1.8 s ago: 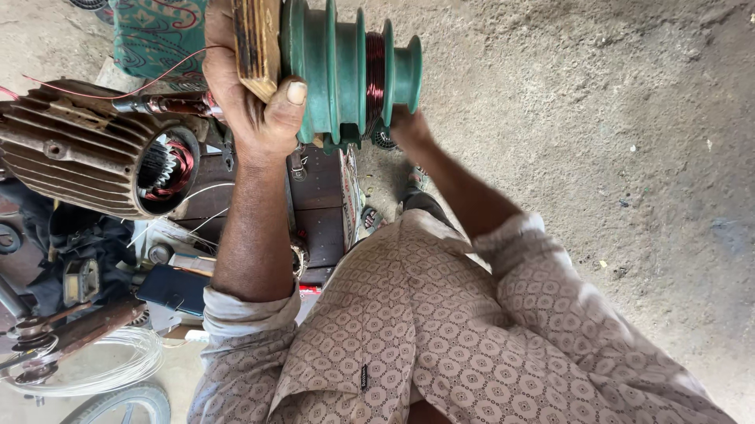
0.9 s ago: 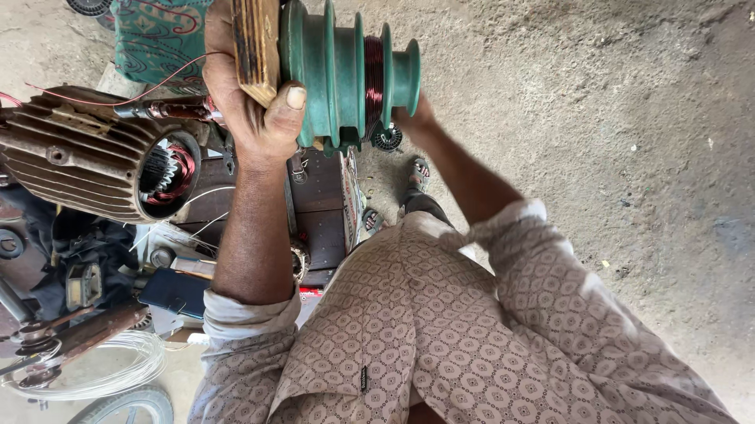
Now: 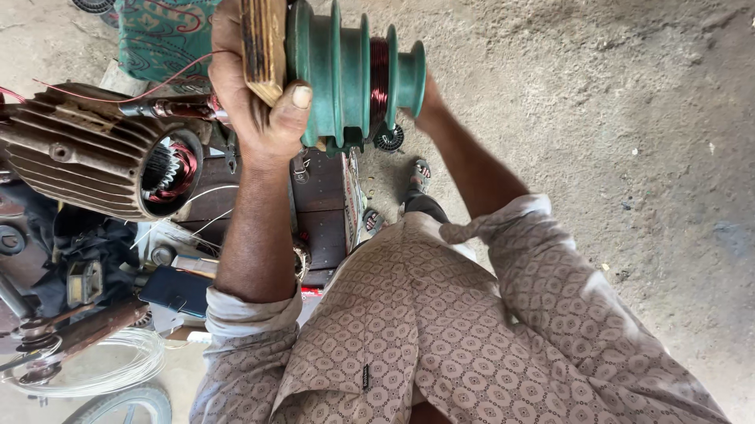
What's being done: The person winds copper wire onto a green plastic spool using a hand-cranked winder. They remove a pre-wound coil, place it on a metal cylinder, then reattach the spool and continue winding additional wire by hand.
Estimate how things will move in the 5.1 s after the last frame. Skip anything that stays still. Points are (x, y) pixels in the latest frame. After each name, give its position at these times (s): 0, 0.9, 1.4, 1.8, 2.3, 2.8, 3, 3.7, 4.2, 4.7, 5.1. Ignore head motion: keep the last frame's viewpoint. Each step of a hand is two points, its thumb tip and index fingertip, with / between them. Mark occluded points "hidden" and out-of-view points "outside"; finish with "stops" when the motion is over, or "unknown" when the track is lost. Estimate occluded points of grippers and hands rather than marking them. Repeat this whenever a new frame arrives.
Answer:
left hand: (310, 96)/(271, 15) (308, 92)/(263, 15) (305, 98)/(254, 12) (304, 98)/(252, 5) (309, 95)/(265, 7) (308, 98)/(259, 2) (307, 93)/(259, 9) (308, 100)/(250, 14) (303, 98)/(249, 5) (303, 100)/(242, 24) (305, 97)/(254, 21)
right hand: (382, 75)/(382, 80) (395, 9)/(398, 23) (382, 183)/(400, 198) (403, 0)/(411, 12) (388, 193)/(395, 200) (398, 54)/(393, 58) (374, 170)/(382, 181) (391, 68)/(394, 69) (395, 159)/(424, 172) (387, 73)/(384, 75) (374, 193)/(392, 200)

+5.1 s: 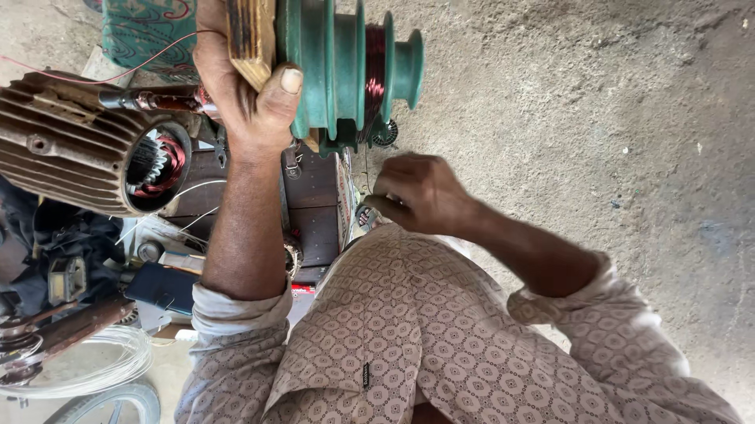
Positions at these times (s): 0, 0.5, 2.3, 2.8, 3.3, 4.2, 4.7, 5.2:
left hand: (298, 84)/(243, 1) (305, 84)/outside (301, 85)/outside (306, 84)/outside (304, 88)/outside (304, 89)/outside (304, 88)/outside (303, 81)/outside
right hand: (370, 187)/(389, 195) (399, 15)/(402, 20) outside/(412, 1) (367, 182)/(382, 192) (403, 34)/(403, 18) outside (370, 180)/(383, 191) (397, 22)/(396, 25)

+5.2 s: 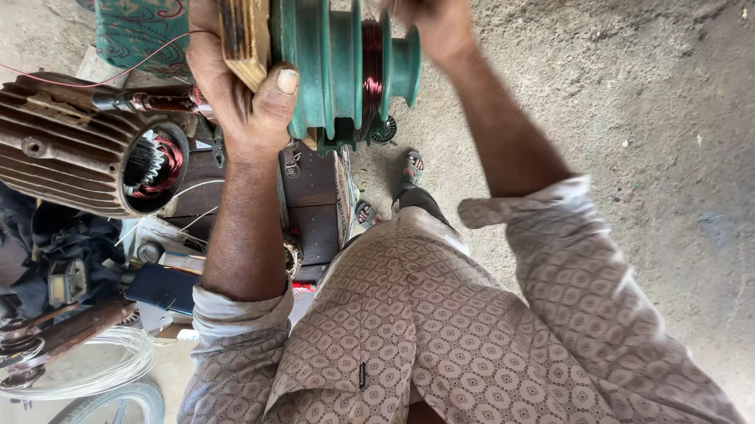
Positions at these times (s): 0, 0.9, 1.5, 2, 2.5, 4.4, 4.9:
copper wire coil: (372, 72) (371, 72) (370, 71) (379, 58) (371, 83) (370, 70) (371, 70)
left hand: (294, 84)/outside (290, 79)/(233, 3) (291, 82)/(232, 3) (293, 97)/outside (294, 92)/outside (294, 81)/outside (292, 82)/outside

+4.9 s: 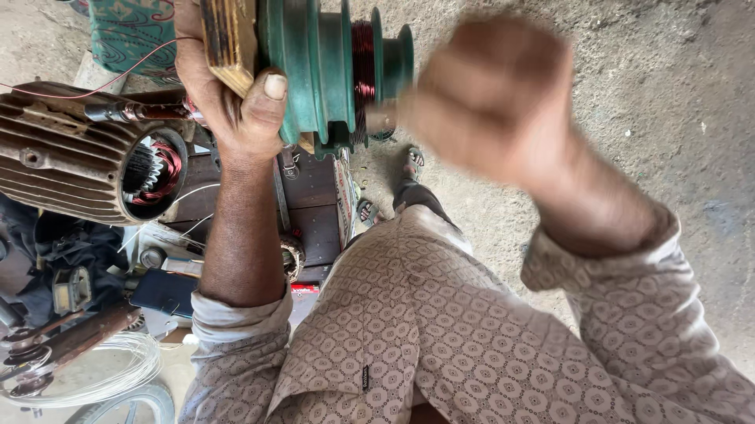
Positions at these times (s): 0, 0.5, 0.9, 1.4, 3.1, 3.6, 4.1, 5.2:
copper wire coil: (363, 74) (370, 74) (364, 74) (371, 72) hidden (375, 70) hidden (378, 69)
left hand: (284, 89)/outside (284, 92)/(220, 1) (279, 92)/outside (285, 88)/(224, 1) (290, 92)/outside (291, 85)/(241, 5) (289, 85)/(236, 13) (294, 86)/(250, 20)
right hand: (388, 121)/(422, 107) (375, 133)/(377, 144) (383, 152)/(430, 149) (378, 104)/(386, 107) unknown

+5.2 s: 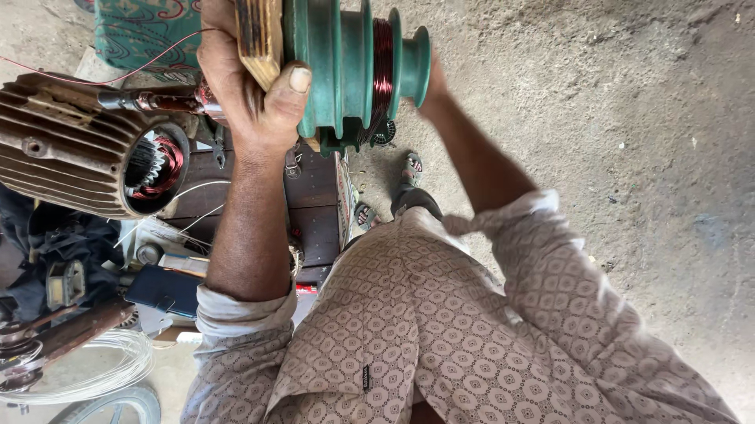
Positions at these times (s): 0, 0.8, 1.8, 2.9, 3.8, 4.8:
left hand: (306, 83)/(264, 18) (298, 83)/outside (308, 67)/(262, 8) (295, 67)/(249, 4) (295, 61)/outside (298, 59)/outside

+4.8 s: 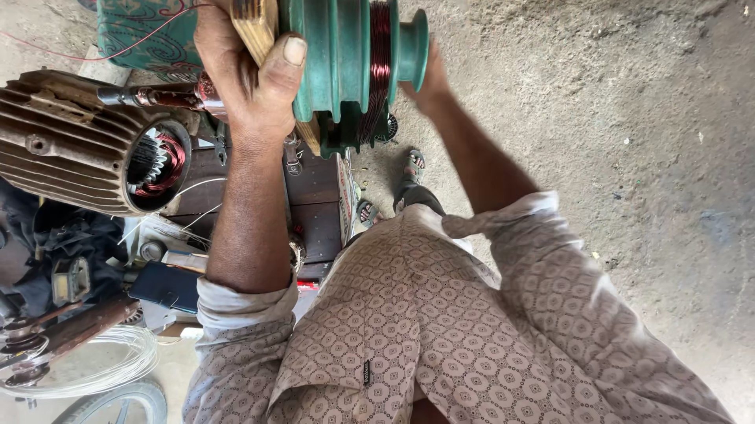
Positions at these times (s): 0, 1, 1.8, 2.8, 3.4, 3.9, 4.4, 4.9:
green stepped spool on wooden board: (333, 49) (332, 52) (335, 53) (334, 49) (322, 58) (312, 54) (287, 42) (298, 43)
copper wire coil: (380, 62) (377, 67) (383, 67) (382, 67) (372, 72) (351, 70) (321, 62) (342, 56)
left hand: (298, 54)/outside (295, 60)/outside (299, 61)/outside (300, 50)/outside (279, 83)/(231, 8) (366, 119)/(314, 111) (349, 87)/(314, 85) (364, 93)/(319, 62)
right hand: (397, 66)/(399, 56) (393, 75)/(392, 82) outside (393, 3)/(395, 7) (358, 83)/(348, 76) (342, 83)/(330, 87) (329, 87)/(329, 89) (345, 61)/(329, 72)

